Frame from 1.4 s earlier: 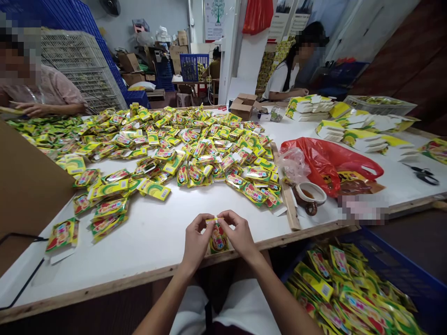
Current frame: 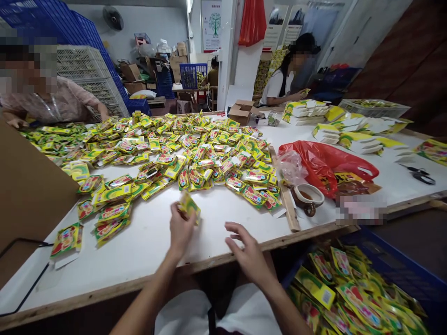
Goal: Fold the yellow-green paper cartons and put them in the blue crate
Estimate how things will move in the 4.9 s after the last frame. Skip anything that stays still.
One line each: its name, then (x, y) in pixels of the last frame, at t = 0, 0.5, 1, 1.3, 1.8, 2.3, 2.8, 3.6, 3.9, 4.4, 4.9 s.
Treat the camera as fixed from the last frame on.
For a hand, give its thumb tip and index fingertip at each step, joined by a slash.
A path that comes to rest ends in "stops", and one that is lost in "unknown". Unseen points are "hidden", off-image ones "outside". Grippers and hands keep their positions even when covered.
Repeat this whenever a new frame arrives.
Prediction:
yellow-green paper carton: (189, 207) (219, 237) (219, 237) (218, 237) (223, 234) hidden hidden hidden hidden hidden hidden
yellow-green paper carton: (184, 179) (184, 179) (184, 179) (184, 179) (184, 179) (187, 181) (209, 238) (208, 236) (208, 237) hidden hidden
yellow-green paper carton: (254, 196) (254, 196) (254, 196) (254, 196) (254, 196) (254, 196) (254, 196) (254, 196) (254, 196) (253, 196) (240, 214)
yellow-green paper carton: (270, 199) (270, 199) (270, 199) (270, 199) (270, 199) (270, 199) (270, 199) (270, 199) (270, 199) (268, 197) (256, 212)
left hand: (194, 212)/(183, 204) (214, 234)/(212, 221) (215, 228)/(216, 223) (216, 226)/(216, 224) (211, 224)/(212, 219) (190, 186)/(179, 182) (209, 240)/(205, 223) (206, 223)/(207, 223) (206, 232)/(208, 223) (206, 230)/(207, 226) (213, 228)/(208, 219)
right hand: (229, 238)/(227, 227) (224, 229)/(224, 217) (221, 224)/(217, 221) (220, 223)/(217, 222) (234, 225)/(230, 226) (265, 236)/(263, 239) (216, 229)/(213, 221) (211, 220)/(209, 222) (215, 226)/(212, 226) (260, 201)/(261, 192) (238, 216)/(240, 206)

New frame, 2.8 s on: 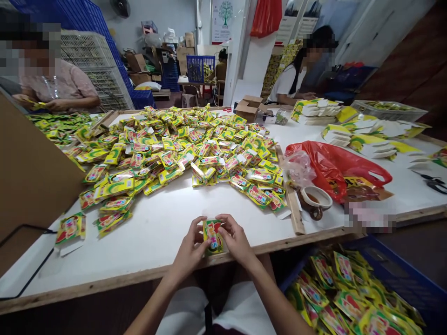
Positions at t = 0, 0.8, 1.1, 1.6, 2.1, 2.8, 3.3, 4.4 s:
yellow-green paper carton: (258, 196) (258, 196) (258, 196) (258, 195) (244, 213) (209, 237) (207, 237) hidden
yellow-green paper carton: (275, 199) (275, 199) (275, 199) (273, 197) (261, 212) (241, 227) (241, 227) (219, 230)
left hand: (211, 238)/(208, 220) (209, 221)/(210, 220) (209, 229)/(210, 220) (208, 227)/(209, 223) (216, 226)/(210, 216) (202, 227)/(202, 221) (202, 222)/(202, 221) (222, 232)/(212, 216)
right hand: (219, 227)/(216, 218) (214, 217)/(212, 220) (218, 223)/(215, 224) (265, 201)/(266, 191) (242, 215)/(244, 205) (214, 220)/(211, 217) (210, 219)/(208, 220) (230, 226)/(234, 218)

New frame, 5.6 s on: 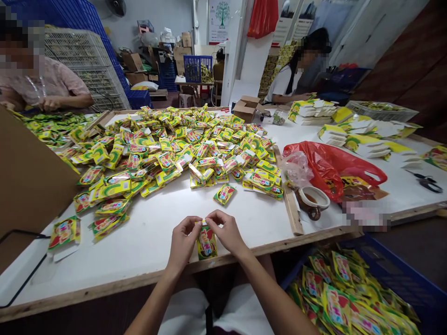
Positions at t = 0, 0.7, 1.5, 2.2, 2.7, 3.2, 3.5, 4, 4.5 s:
yellow-green paper carton: (225, 195) (225, 194) (205, 241) (202, 244) (201, 244) hidden hidden hidden hidden
yellow-green paper carton: (111, 207) (111, 207) (111, 207) (111, 207) (111, 207) (114, 208) (148, 215) (212, 211) (231, 236)
yellow-green paper carton: (108, 223) (108, 223) (108, 223) (108, 223) (108, 223) (109, 227) (143, 234) (196, 240) (196, 240)
yellow-green paper carton: hidden hidden hidden hidden (125, 189) (125, 189) (153, 188) (165, 187) (165, 187)
yellow-green paper carton: (112, 190) (112, 190) (112, 190) (112, 190) (112, 190) (96, 197) (120, 197) (122, 200) (122, 200)
yellow-green paper carton: hidden (81, 202) (81, 202) (81, 202) (81, 202) (79, 210) (100, 212) stops
left hand: (202, 224)/(204, 224) (228, 202)/(221, 188) (203, 232)/(204, 226) (199, 228)/(200, 226) (199, 232)/(203, 229) (112, 198)/(106, 192) (152, 209)/(147, 202) (194, 215)/(188, 207) (225, 233)/(227, 223)
right hand: (208, 221)/(207, 224) (314, 244)/(313, 245) (211, 228)/(208, 226) (203, 224)/(202, 225) (202, 228)/(201, 230) unknown

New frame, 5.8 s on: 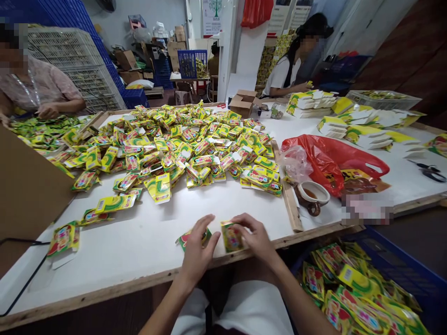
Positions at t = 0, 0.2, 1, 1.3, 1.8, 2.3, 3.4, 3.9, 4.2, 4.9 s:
yellow-green paper carton: (233, 235) (307, 257) hidden hidden hidden hidden hidden hidden hidden hidden
yellow-green paper carton: (190, 239) (197, 236) (207, 234) (206, 241) (205, 242) (206, 243) hidden hidden hidden hidden
yellow-green paper carton: (160, 188) (160, 188) (160, 188) (160, 188) (160, 188) (160, 188) (210, 240) (211, 242) (212, 240) hidden
left hand: (215, 234)/(213, 219) (195, 247)/(193, 227) (203, 231)/(199, 217) (203, 231)/(204, 224) (203, 226)/(205, 225) (203, 232)/(207, 229) (205, 234)/(204, 230) (208, 229)/(210, 227) (207, 225)/(209, 224) (212, 236)/(209, 231)
right hand: (242, 225)/(239, 224) (291, 233)/(290, 232) (215, 230)/(214, 218) (212, 223)/(209, 223) (207, 223)/(205, 224) (206, 226)/(205, 229) (216, 230)/(212, 224) (212, 227)/(210, 226) (212, 222)/(211, 224) (330, 291)/(324, 279)

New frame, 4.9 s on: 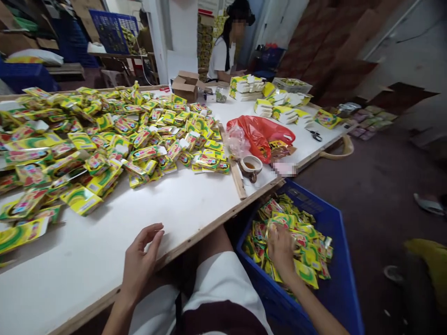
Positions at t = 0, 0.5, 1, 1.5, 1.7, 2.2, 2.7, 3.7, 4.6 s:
yellow-green paper carton: hidden hidden hidden hidden hidden (131, 180) (164, 227) (165, 239) hidden
left hand: (162, 233)/(161, 228) (166, 230)/(163, 227) (168, 227)/(165, 226) (154, 227)/(150, 224) (151, 205)/(142, 195) (136, 189)/(136, 187) (157, 223)/(160, 220) (158, 225)/(159, 223) (153, 194)/(154, 191)
right hand: (267, 237)/(264, 229) (275, 228)/(280, 221) (275, 263)/(270, 248) (302, 202)/(306, 196) (271, 196)/(270, 188) (192, 200)/(188, 199) (167, 215)/(171, 201) (164, 220)/(160, 221) (220, 209)/(216, 209)

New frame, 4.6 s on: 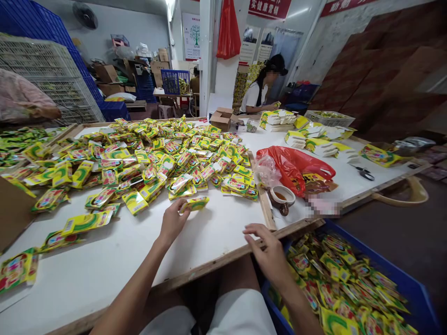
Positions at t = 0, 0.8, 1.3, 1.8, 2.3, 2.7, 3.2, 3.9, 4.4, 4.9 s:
yellow-green paper carton: (196, 203) (194, 241) (185, 247) (187, 245) (195, 248) (196, 249) (192, 255) (262, 254) hidden hidden
yellow-green paper carton: hidden hidden hidden hidden hidden hidden hidden (180, 188) (177, 186) (192, 243)
left hand: (189, 207)/(189, 204) (197, 247)/(182, 223) (191, 242)/(182, 235) (197, 249)/(184, 233) (188, 248)/(184, 232) (188, 240)/(187, 228) (189, 239)/(189, 234) (182, 246)/(183, 233) (183, 191)/(174, 181) (192, 244)/(186, 226)
right hand: (251, 233)/(246, 233) (213, 237)/(204, 227) (205, 254)/(197, 249) (199, 256)/(195, 244) (202, 240)/(193, 236) (197, 228)/(192, 219) (191, 236)/(191, 235) (257, 235)/(252, 236) (228, 243)/(225, 246) (199, 236)/(203, 221)

